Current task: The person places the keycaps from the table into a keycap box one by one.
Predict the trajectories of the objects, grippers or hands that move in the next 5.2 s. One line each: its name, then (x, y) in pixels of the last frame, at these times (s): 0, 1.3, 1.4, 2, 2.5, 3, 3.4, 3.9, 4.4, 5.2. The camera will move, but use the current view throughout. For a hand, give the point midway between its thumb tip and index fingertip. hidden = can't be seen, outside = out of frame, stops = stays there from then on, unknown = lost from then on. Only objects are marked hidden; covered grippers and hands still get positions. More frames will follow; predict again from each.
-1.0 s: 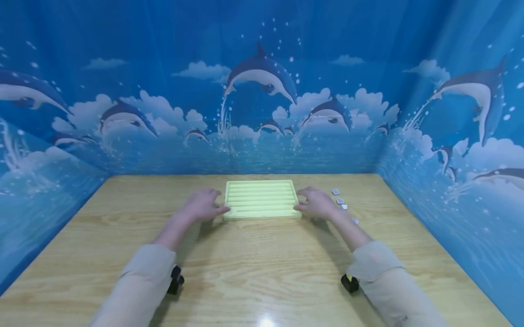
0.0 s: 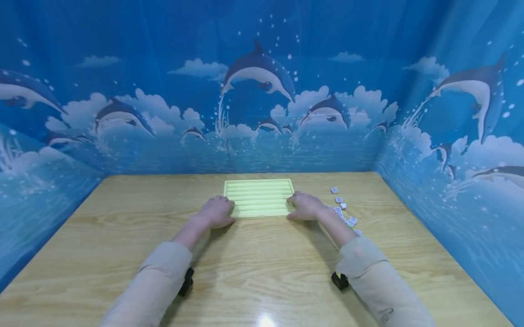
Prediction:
light green keycap tray: (260, 198) (260, 206) (260, 207) (260, 208) (261, 209) (261, 208) (261, 209) stops
left hand: (232, 217) (230, 226) (229, 227) (238, 229) (240, 227) (241, 227) (243, 228) (247, 232) stops
right hand: (286, 210) (287, 220) (287, 220) (288, 223) (288, 224) (288, 223) (288, 223) (293, 224) (292, 223) (334, 199)

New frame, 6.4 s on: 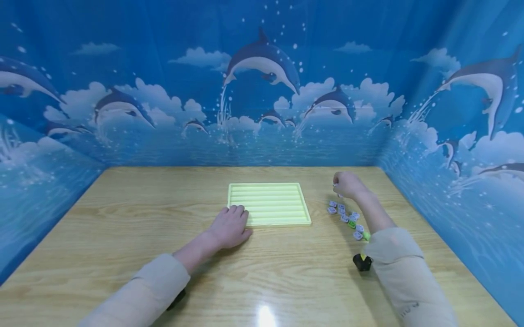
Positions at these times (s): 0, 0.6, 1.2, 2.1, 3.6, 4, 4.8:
lavender keycap: (335, 188) (311, 186) (284, 190) (271, 186) (250, 184) (243, 184) (236, 188)
right hand: (336, 187) (310, 188) (281, 190) (268, 187) (247, 187) (241, 187) (235, 189)

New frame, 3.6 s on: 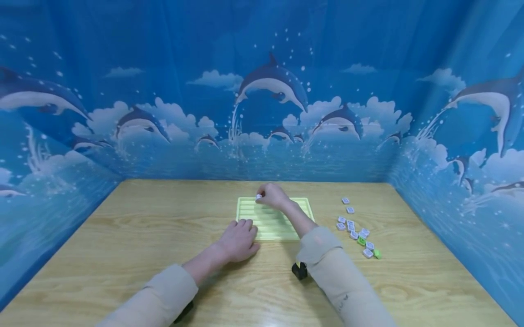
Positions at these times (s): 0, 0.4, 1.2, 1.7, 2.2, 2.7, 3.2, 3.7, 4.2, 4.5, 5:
lavender keycap: (259, 196) (252, 196) (245, 200) stops
right hand: (256, 199) (250, 199) (244, 201) (245, 201) (242, 201) (250, 194) (280, 185) (315, 185) (342, 198) (344, 199) (344, 203)

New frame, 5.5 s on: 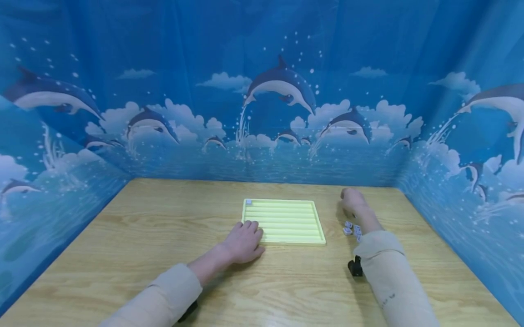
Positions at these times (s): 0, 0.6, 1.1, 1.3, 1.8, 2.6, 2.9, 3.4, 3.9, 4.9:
lavender keycap: hidden (332, 198) (325, 195) (323, 196) (318, 197) (302, 195) (290, 196) (277, 198) (270, 200) (262, 201)
right hand: (341, 201) (331, 198) (323, 195) (320, 195) (316, 196) (299, 195) (287, 197) (274, 199) (267, 201) (260, 203)

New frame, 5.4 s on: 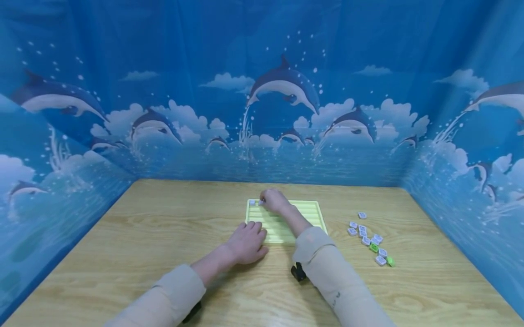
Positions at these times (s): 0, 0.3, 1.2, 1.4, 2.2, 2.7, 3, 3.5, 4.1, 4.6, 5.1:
lavender keycap: (362, 215) (362, 215) (362, 215) (362, 215) (362, 215) (362, 215) (362, 215) (360, 214) (361, 213) (356, 212) (351, 210)
right hand: (260, 203) (258, 203) (266, 200) (273, 200) (324, 199) (353, 208) (357, 212) (359, 217) (362, 216) (356, 213) (350, 210)

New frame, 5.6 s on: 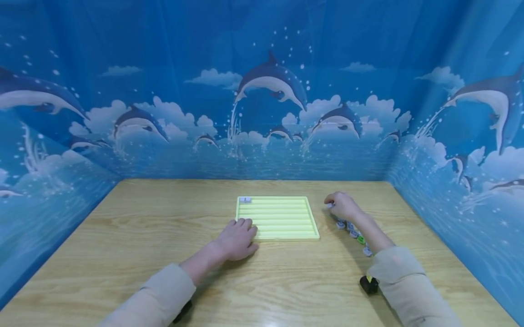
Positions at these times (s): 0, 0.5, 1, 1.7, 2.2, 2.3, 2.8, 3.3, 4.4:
lavender keycap: (330, 205) (320, 203) (303, 201) (288, 200) (278, 199) (276, 199) (265, 200) (259, 199) (255, 200)
right hand: (327, 206) (318, 204) (301, 201) (286, 200) (276, 201) (274, 201) (264, 202) (259, 200) (256, 201)

